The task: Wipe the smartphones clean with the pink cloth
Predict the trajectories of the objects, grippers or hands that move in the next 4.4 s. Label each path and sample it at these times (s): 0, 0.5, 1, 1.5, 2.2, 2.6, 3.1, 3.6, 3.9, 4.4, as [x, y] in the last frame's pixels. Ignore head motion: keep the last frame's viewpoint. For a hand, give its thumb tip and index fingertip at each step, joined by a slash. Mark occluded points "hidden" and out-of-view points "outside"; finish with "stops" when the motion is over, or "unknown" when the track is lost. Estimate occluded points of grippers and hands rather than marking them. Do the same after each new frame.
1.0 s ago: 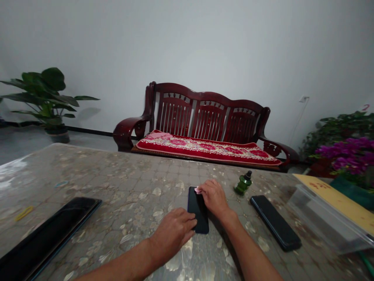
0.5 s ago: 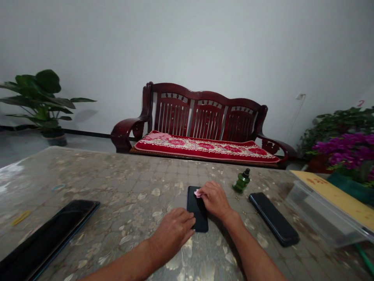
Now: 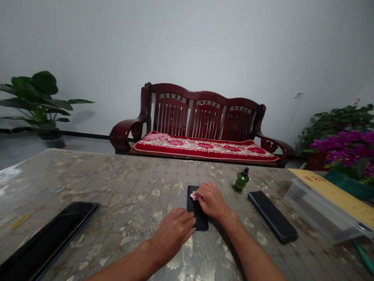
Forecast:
black smartphone with blue edges: [198, 208] [197, 209] [197, 208] [198, 208] [195, 209] [192, 206] [189, 202] stops
small pink cloth: [194, 195] [189, 194] [193, 200] [203, 190] [215, 183] [212, 184] [211, 184] [204, 188] [201, 194] [189, 197]
left hand: [194, 229]/[195, 226] [193, 229]/[195, 226] [194, 229]/[194, 226] [187, 208]/[190, 208] [185, 193]/[205, 190] [176, 195]/[194, 186] [170, 210]/[175, 192] [173, 217]/[177, 190] [172, 214]/[177, 190] [171, 213]/[176, 185]
right hand: [199, 196]/[194, 198] [194, 194]/[190, 196] [200, 198]/[194, 202] [205, 193]/[204, 194] [217, 184]/[215, 181] [215, 184]/[214, 182] [214, 185]/[212, 184] [204, 188]/[202, 190] [204, 193]/[201, 196] [194, 196]/[191, 198]

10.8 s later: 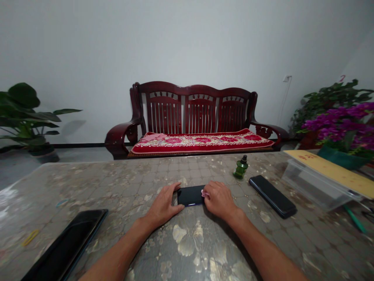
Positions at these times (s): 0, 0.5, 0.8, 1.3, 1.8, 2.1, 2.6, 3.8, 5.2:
small pink cloth: [205, 194] [197, 193] [196, 189] [193, 190] [189, 191] [191, 188] [184, 194] [183, 197] [194, 199]
right hand: [207, 194]/[205, 195] [200, 194]/[198, 196] [200, 189]/[198, 191] [197, 190]/[195, 191] [193, 191]/[191, 192] [194, 190]/[191, 191] [189, 194]/[186, 195] [186, 198]/[184, 200] [198, 201]/[194, 202]

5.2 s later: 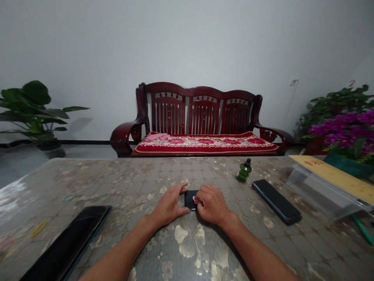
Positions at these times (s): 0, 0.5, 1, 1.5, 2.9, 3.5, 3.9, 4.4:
small pink cloth: [196, 200] [200, 199] [209, 198] [213, 195] [210, 189] [200, 192] [201, 190] [196, 191]
right hand: [200, 202]/[196, 203] [204, 200]/[201, 202] [211, 198]/[209, 199] [213, 196]/[212, 197] [212, 190]/[209, 191] [203, 191]/[201, 193] [204, 191]/[201, 193] [200, 192]/[196, 194]

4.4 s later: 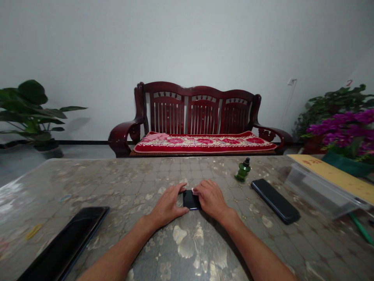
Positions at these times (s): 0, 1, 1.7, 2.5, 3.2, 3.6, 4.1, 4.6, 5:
small pink cloth: [195, 191] [186, 197] [196, 201] [211, 197] [208, 189] [204, 190] [202, 190] [208, 190] [208, 190]
right hand: [199, 192]/[195, 194] [191, 198]/[188, 200] [199, 201]/[196, 202] [213, 198]/[210, 197] [210, 189]/[207, 191] [206, 191]/[203, 192] [203, 191]/[200, 193] [208, 190]/[206, 191] [208, 190]/[205, 192]

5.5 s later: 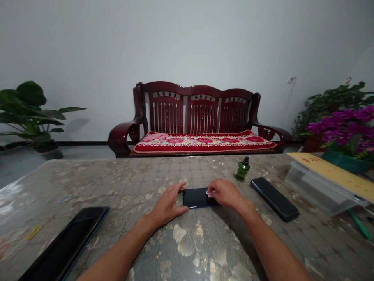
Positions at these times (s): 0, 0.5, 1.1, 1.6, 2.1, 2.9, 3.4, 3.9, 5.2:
small pink cloth: [210, 194] [216, 201] [210, 196] [204, 191] [200, 189] [187, 191] [183, 198] [188, 202] [206, 192]
right hand: [212, 193]/[208, 194] [216, 201]/[213, 199] [211, 196]/[210, 195] [207, 191]/[203, 193] [204, 189]/[200, 192] [189, 191]/[186, 194] [189, 199]/[184, 201] [194, 203]/[188, 204] [208, 193]/[204, 194]

